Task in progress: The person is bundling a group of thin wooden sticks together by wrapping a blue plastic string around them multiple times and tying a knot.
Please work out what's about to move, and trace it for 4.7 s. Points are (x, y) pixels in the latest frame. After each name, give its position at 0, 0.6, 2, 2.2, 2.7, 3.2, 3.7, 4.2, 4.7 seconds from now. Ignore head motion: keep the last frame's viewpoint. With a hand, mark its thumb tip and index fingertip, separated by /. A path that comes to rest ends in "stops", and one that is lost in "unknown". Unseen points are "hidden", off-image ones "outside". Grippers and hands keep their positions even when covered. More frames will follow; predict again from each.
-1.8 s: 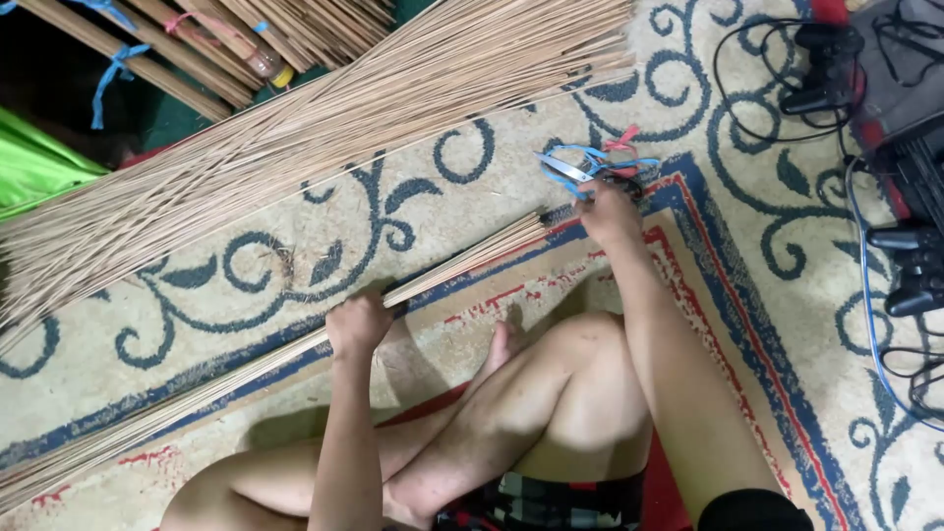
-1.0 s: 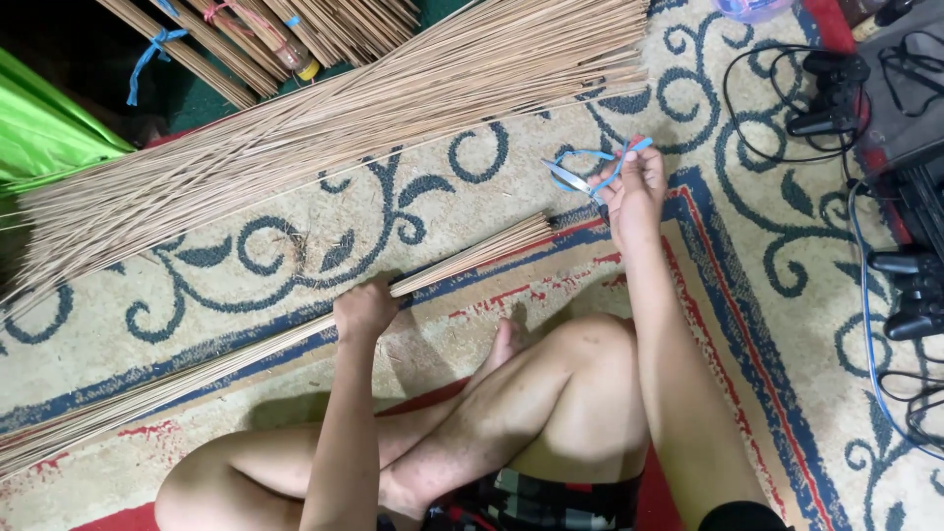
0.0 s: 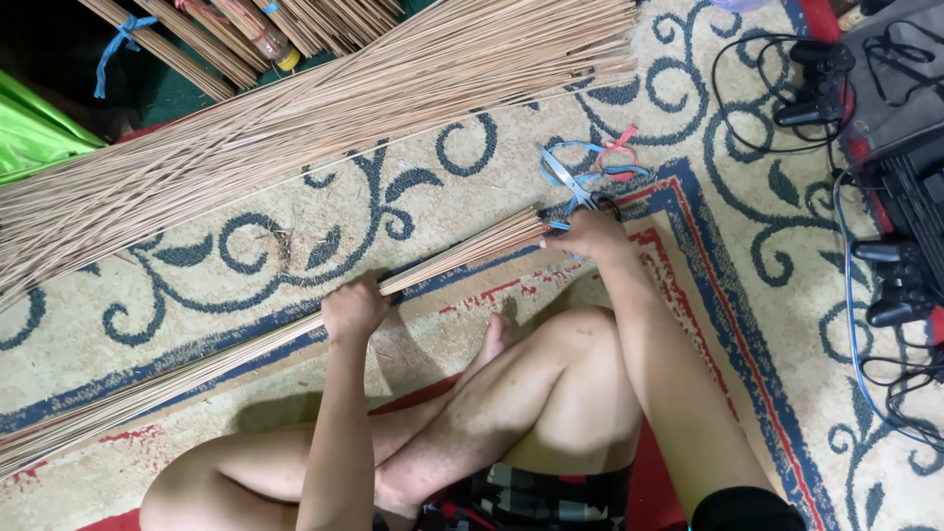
small bundle of thin wooden sticks: (268, 341) (268, 342) (206, 400) (206, 398) (207, 398) (216, 396) (207, 402) stops
blue plastic string: (561, 226) (549, 201) (399, 307) (392, 309) (391, 306) (393, 304) (376, 311) (380, 306) (393, 306)
left hand: (398, 297)/(384, 286) (395, 303)/(386, 288) (343, 351)/(339, 347) (342, 350)/(340, 346) (341, 350)/(340, 346) (351, 351)/(347, 346) (347, 357)/(342, 347) (333, 351)/(330, 308) (345, 352)/(339, 318)
right hand: (541, 246)/(572, 234) (532, 212)/(534, 205) (403, 314)/(401, 302) (400, 306)/(397, 302) (400, 312)/(404, 306) (392, 300)/(400, 287) (404, 295)/(382, 291) (397, 323)/(384, 287) (398, 356)/(419, 310)

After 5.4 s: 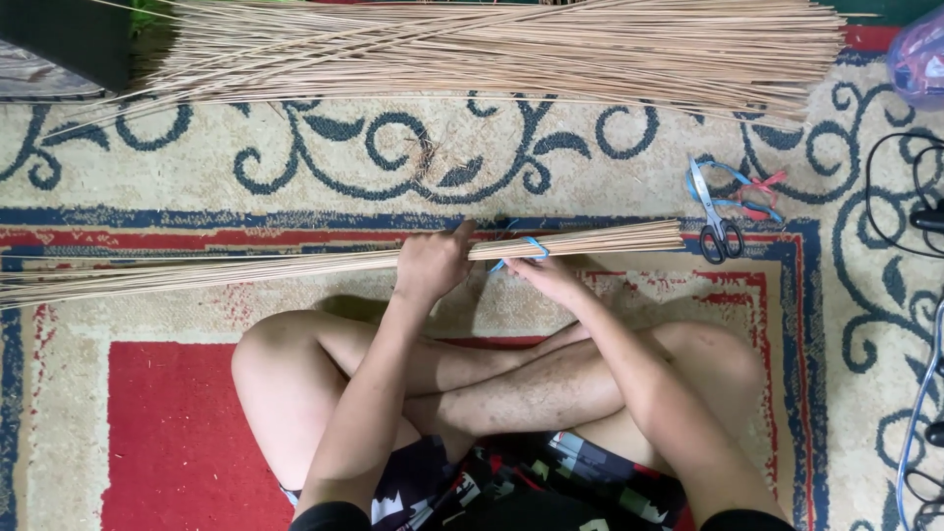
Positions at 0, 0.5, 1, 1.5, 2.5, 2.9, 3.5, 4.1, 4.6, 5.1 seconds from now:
small bundle of thin wooden sticks: (342, 263) (329, 264) (323, 272) (320, 277) stops
blue plastic string: (534, 246) (532, 258) (536, 251) (530, 262) (511, 267) (513, 260) (501, 258) (518, 251) (511, 259) (508, 264)
left hand: (464, 264)/(470, 234) (459, 262)/(461, 246) (463, 271)/(461, 266) (466, 268)/(466, 257) (477, 282)/(478, 254) (517, 291)/(505, 262) (488, 269)/(492, 272) (525, 294)/(503, 298) (493, 285)/(502, 280) (495, 288)/(505, 274)
right hand: (507, 262)/(507, 268) (539, 277)/(547, 277) (538, 251)/(535, 250) (530, 254)/(520, 254) (511, 258)/(497, 257) (516, 249)/(504, 243) (525, 247)/(513, 245) (521, 258)/(524, 266) (509, 262)/(527, 272) (512, 256)/(520, 267)

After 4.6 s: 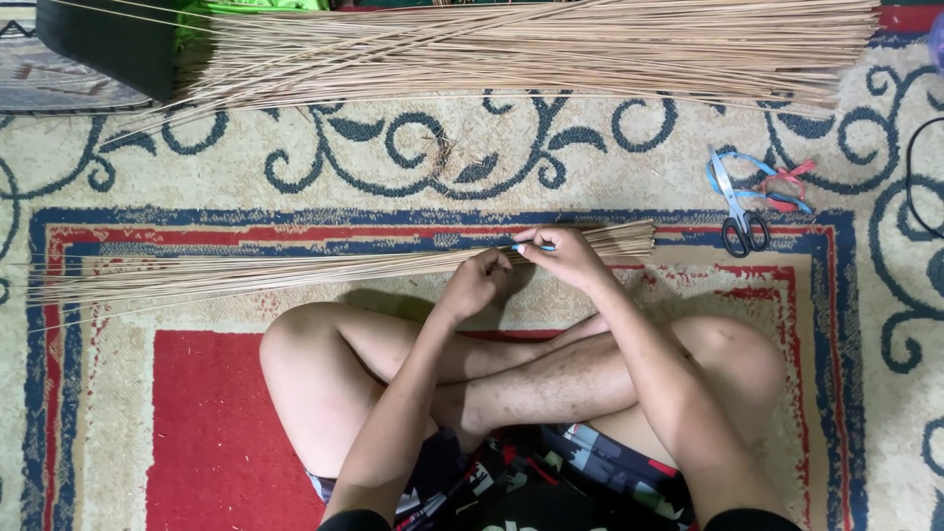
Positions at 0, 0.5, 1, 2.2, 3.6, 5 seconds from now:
left hand: (504, 275)/(512, 270) (505, 277)/(515, 263) (504, 267)/(506, 256) (496, 251)/(492, 244) (504, 257)/(498, 224) (511, 238)/(511, 237)
right hand: (518, 250)/(536, 261) (521, 245)/(529, 255) (524, 235)/(533, 250) (527, 249)/(522, 236) stops

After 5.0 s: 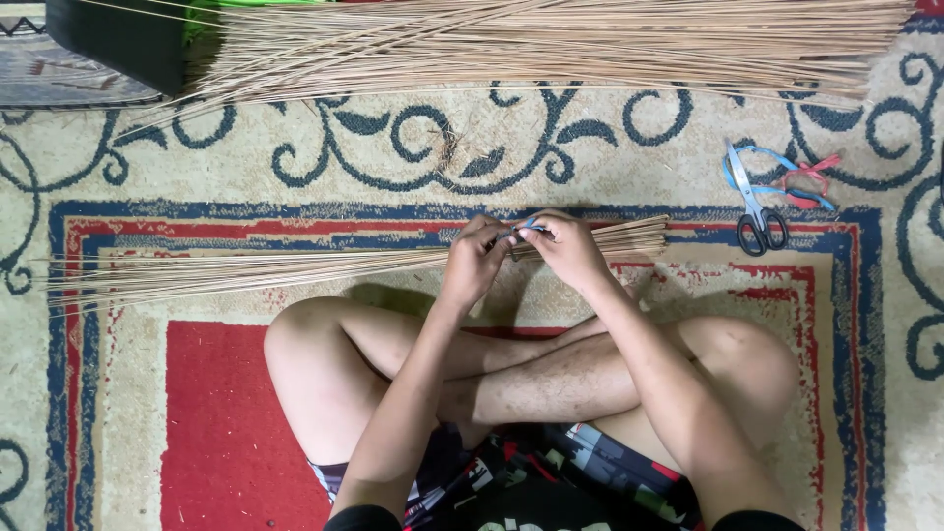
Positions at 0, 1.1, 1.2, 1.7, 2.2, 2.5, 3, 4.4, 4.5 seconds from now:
left hand: (514, 235)/(513, 234) (524, 229)/(529, 225) (518, 231)/(522, 227) (511, 223)/(517, 224) (510, 225)/(516, 226) (514, 224)/(517, 216) (496, 242)/(500, 231) (519, 253)/(518, 250) (511, 248)/(512, 246)
right hand: (521, 232)/(525, 233) (520, 239)/(508, 202) (518, 246)/(506, 227) (522, 248)/(520, 239) (517, 256)/(518, 244) (524, 258)/(524, 255) (517, 256)/(519, 252) (518, 245)/(532, 237) (517, 248)/(518, 236)

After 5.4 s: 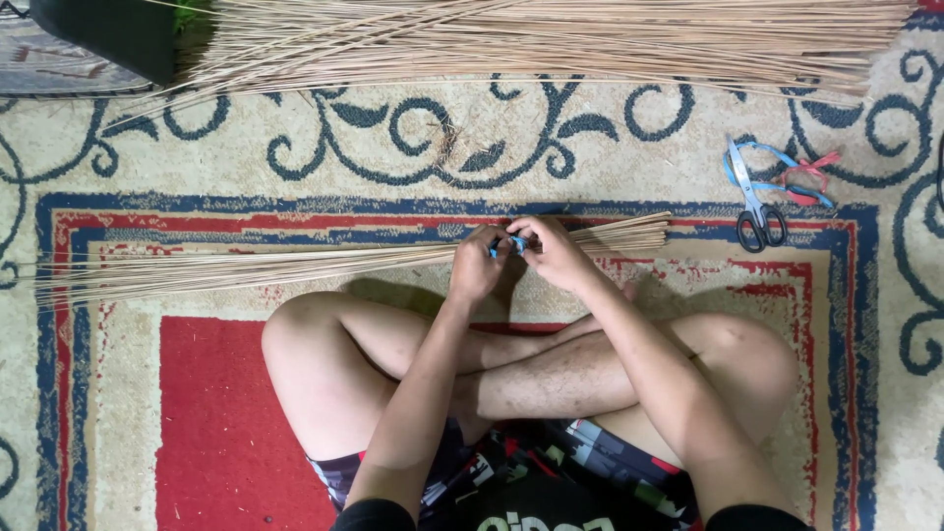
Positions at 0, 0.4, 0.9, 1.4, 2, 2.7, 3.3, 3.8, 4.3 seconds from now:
left hand: (508, 241)/(509, 240) (509, 242)/(511, 240) (507, 235)/(507, 235) (479, 240)/(470, 232) (489, 225)/(486, 233) (485, 196)/(493, 210) (500, 190)/(508, 206) (496, 187)/(508, 204) (464, 274)/(465, 236)
right hand: (523, 256)/(510, 231) (522, 247)/(514, 236) (541, 244)/(538, 246) (561, 266)/(556, 267) (552, 270)/(546, 273) (540, 221)/(533, 238) (532, 238)/(531, 264) (533, 245)/(529, 263) (573, 243)/(579, 241)

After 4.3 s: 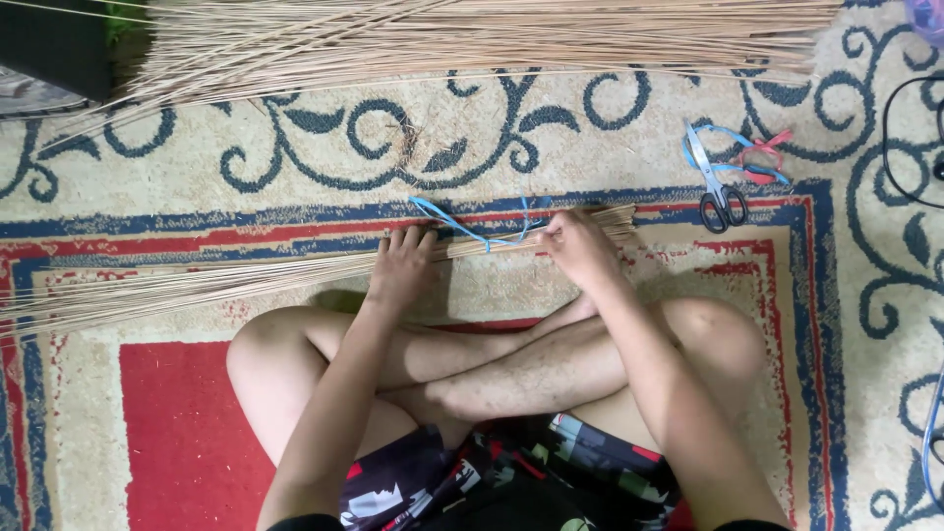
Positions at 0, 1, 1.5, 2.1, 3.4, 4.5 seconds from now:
blue plastic string: (485, 242) (456, 240) (455, 242) (454, 242) (456, 241) (451, 252)
left hand: (433, 279)/(430, 240) (404, 259)/(400, 244) (405, 258)/(399, 245) (411, 264)/(403, 244) (412, 262)/(404, 245) (449, 261)/(442, 249)
right hand: (539, 240)/(545, 237) (592, 224)/(589, 219) (585, 231)/(586, 226) (608, 225)/(592, 206) (563, 253)/(562, 216) (647, 176)/(607, 180)

